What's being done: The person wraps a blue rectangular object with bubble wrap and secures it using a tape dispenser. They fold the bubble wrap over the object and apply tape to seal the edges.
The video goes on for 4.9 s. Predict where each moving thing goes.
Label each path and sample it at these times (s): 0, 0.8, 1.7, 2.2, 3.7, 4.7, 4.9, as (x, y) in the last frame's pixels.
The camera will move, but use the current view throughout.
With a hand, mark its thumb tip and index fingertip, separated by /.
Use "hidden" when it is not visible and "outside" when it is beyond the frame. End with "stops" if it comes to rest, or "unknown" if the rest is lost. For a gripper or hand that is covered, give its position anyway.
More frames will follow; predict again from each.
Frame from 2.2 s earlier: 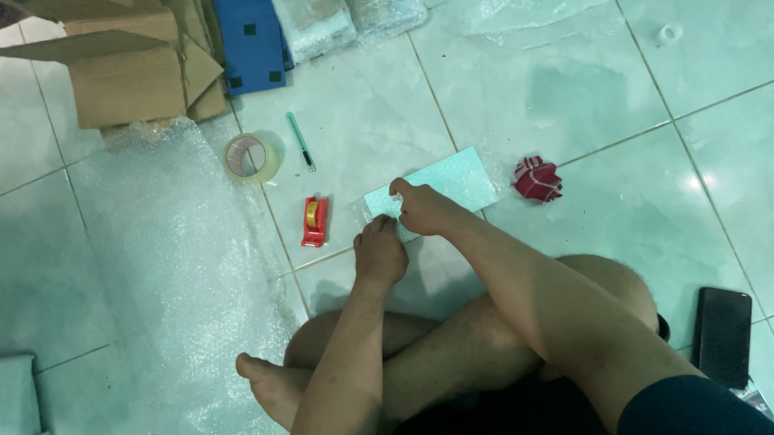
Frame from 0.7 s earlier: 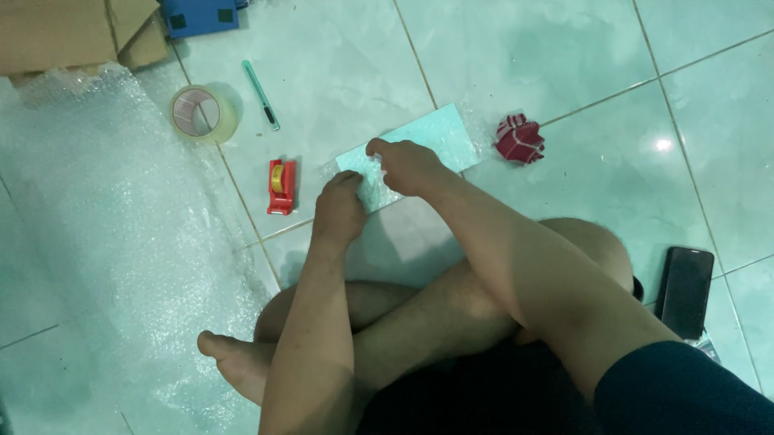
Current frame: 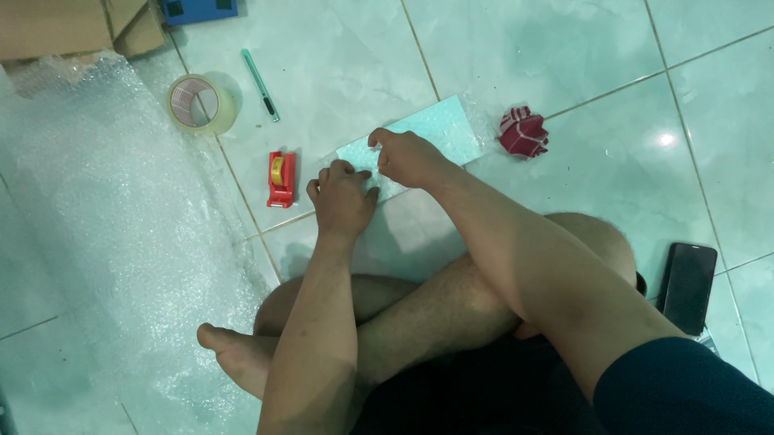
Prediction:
left hand: (374, 189)/(365, 178) (377, 181)/(366, 171) (379, 182)/(370, 169) (378, 179)/(371, 168) (372, 180)/(373, 172) (370, 215)/(368, 178) (371, 217)/(368, 179)
right hand: (383, 170)/(375, 151) (384, 165)/(374, 141) (383, 165)/(375, 148) (382, 164)/(377, 137) (378, 131)/(378, 127) (369, 152)/(368, 152) (369, 160)/(367, 149)

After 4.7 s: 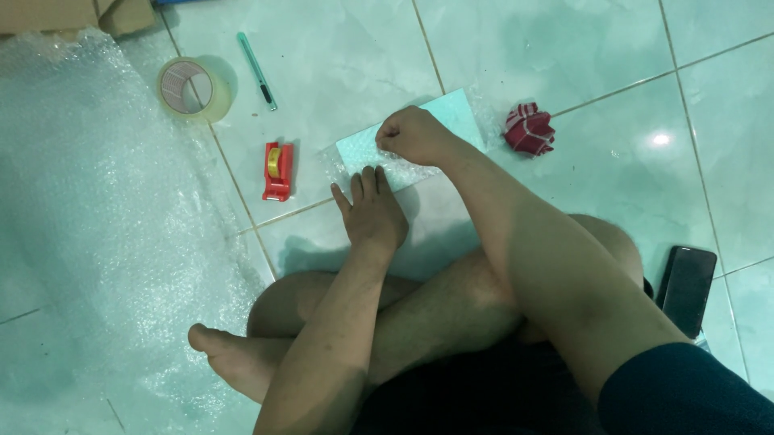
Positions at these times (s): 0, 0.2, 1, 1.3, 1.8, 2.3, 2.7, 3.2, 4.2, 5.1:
bubble-wrapped light blue rectangular panel: (410, 143) (410, 143) (410, 143) (410, 143) (410, 143) (424, 149) (420, 146) (384, 154) (390, 166) (411, 173)
left hand: (380, 211)/(378, 173) (381, 213)/(378, 173) (382, 215)/(378, 174) (383, 215)/(379, 175) (391, 214)/(379, 173) (368, 203)/(351, 179) (365, 200)/(334, 181) (341, 147)/(309, 116) (341, 128)/(351, 123) (366, 127)/(359, 120)
right hand: (381, 146)/(379, 146) (380, 154)/(378, 142) (381, 161)/(378, 139) (381, 159)/(379, 132) (377, 151)/(376, 124) (412, 185)/(392, 121) (399, 168)/(392, 126) (388, 116)/(379, 128) (379, 126)/(370, 119) (401, 87)/(420, 82)

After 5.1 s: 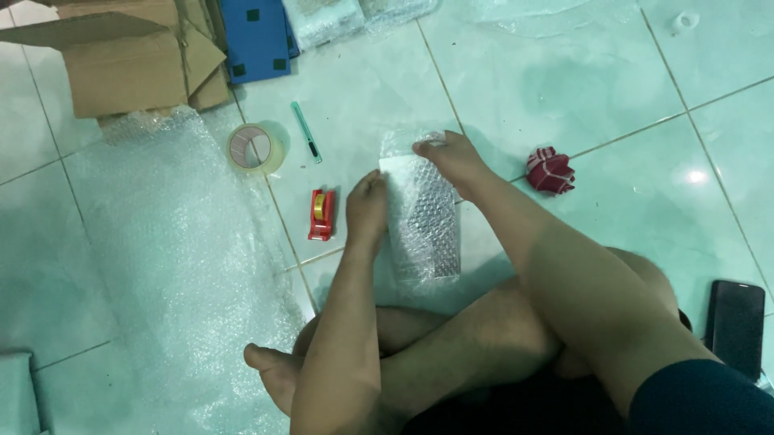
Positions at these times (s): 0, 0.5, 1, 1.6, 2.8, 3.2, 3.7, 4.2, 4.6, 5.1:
red tape dispenser: hidden (321, 205) (357, 188) (362, 160) (345, 161) (347, 162) (352, 167) (349, 170) (345, 173) (326, 206)
left hand: (382, 177)/(376, 171) (337, 217)/(287, 202) (374, 194)/(351, 197) (392, 193)/(327, 147) (375, 191)/(313, 145) (378, 192)/(318, 147) (369, 176)/(321, 150) (372, 177)/(324, 158) (368, 181)/(320, 165) (348, 215)/(302, 200)
right hand: (411, 142)/(430, 137) (435, 142)/(452, 112) (377, 231)/(371, 188) (365, 194)/(378, 174) (373, 187)/(370, 198) (375, 188)/(374, 199) (375, 193)/(379, 198) (376, 193)/(380, 190) (381, 192)/(378, 191) (421, 176)/(447, 139)

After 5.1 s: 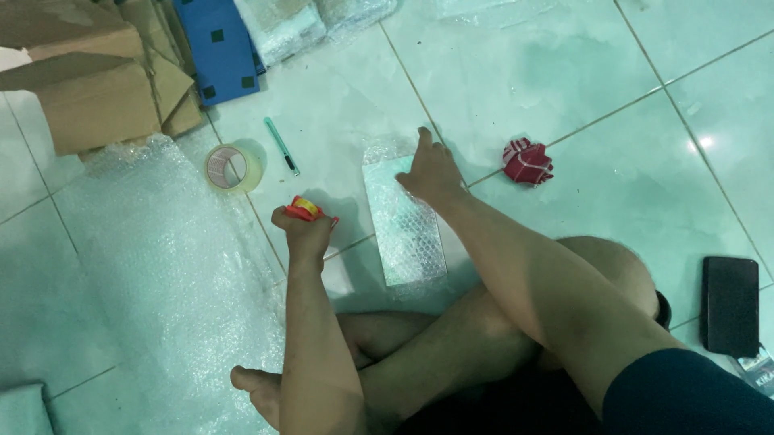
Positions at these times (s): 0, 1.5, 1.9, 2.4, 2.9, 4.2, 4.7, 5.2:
bubble-wrapped light blue rectangular panel: (405, 219) (377, 210) (375, 225) (373, 211) (390, 210) (356, 217) stops
red tape dispenser: (310, 213) (285, 220) stops
left hand: (332, 220)/(286, 209) (338, 189)/(342, 187) (322, 201)/(334, 209) (338, 236)/(363, 226) (346, 235)/(323, 173) (325, 204)/(312, 190) (331, 206)/(320, 189) (334, 205)/(326, 188)
right hand: (400, 174)/(423, 135) (376, 187)/(364, 91) (383, 179)/(378, 91) (371, 199)/(379, 83) (373, 211)/(372, 83) (400, 167)/(390, 156) (376, 202)/(373, 144) (374, 198)/(373, 145)

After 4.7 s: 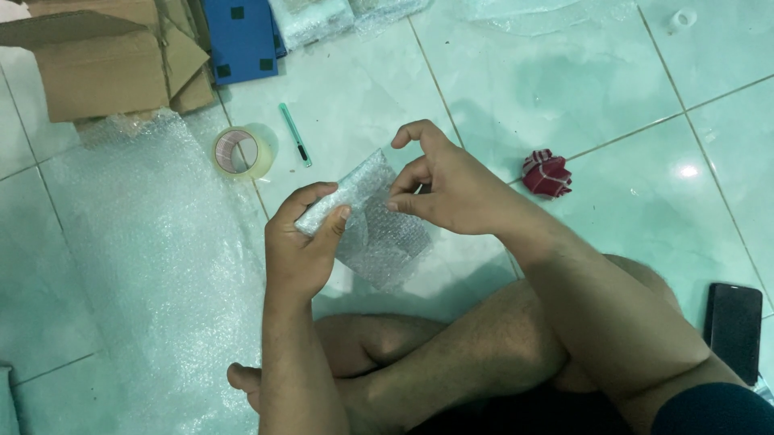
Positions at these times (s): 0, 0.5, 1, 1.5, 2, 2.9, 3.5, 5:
bubble-wrapped light blue rectangular panel: (366, 217) (371, 217) (374, 216) (375, 222) (416, 214) (426, 198) stops
red tape dispenser: (297, 217) (297, 217) (297, 217) (297, 217) (297, 217) (348, 191) (338, 175) (319, 165)
left hand: (346, 206)/(335, 188) (348, 205)/(341, 187) (353, 204)/(346, 188) (346, 204)/(335, 185) (372, 193)/(346, 169) (363, 218)/(329, 173) (330, 183)/(302, 150) (348, 202)/(283, 149)
right hand: (392, 206)/(393, 147) (390, 201)/(393, 147) (383, 184)/(399, 146) (395, 198)/(406, 158) (416, 182)/(414, 175) (361, 207)/(372, 173) (370, 195)/(365, 177) (364, 196)/(366, 213)

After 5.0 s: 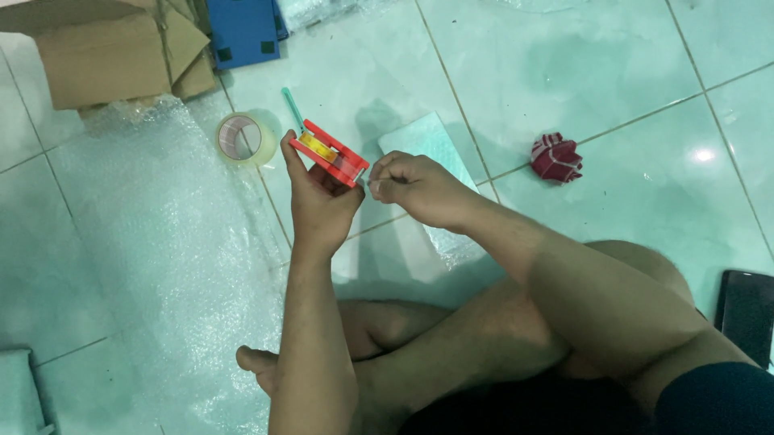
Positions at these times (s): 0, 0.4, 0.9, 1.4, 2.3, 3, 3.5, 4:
bubble-wrapped light blue rectangular panel: (440, 185) (440, 185) (440, 185) (440, 185) (387, 183) (420, 194) (425, 196) (401, 186)
red tape dispenser: (329, 153) (330, 154) (335, 158) (314, 174) hidden (307, 202) stops
left hand: (358, 191)/(290, 137) (362, 192)/(293, 135) (351, 169)/(299, 133) (349, 173)/(293, 162) (302, 185)/(319, 141) (365, 197)/(369, 162) (374, 196)/(372, 164) (354, 186)/(350, 151)
right hand: (375, 185)/(377, 203) (373, 184)/(377, 205) (376, 186)/(381, 202) (409, 154)/(442, 113) (410, 172)/(401, 87) (383, 173)/(420, 55) (381, 174)/(420, 51) (423, 115)/(417, 93)

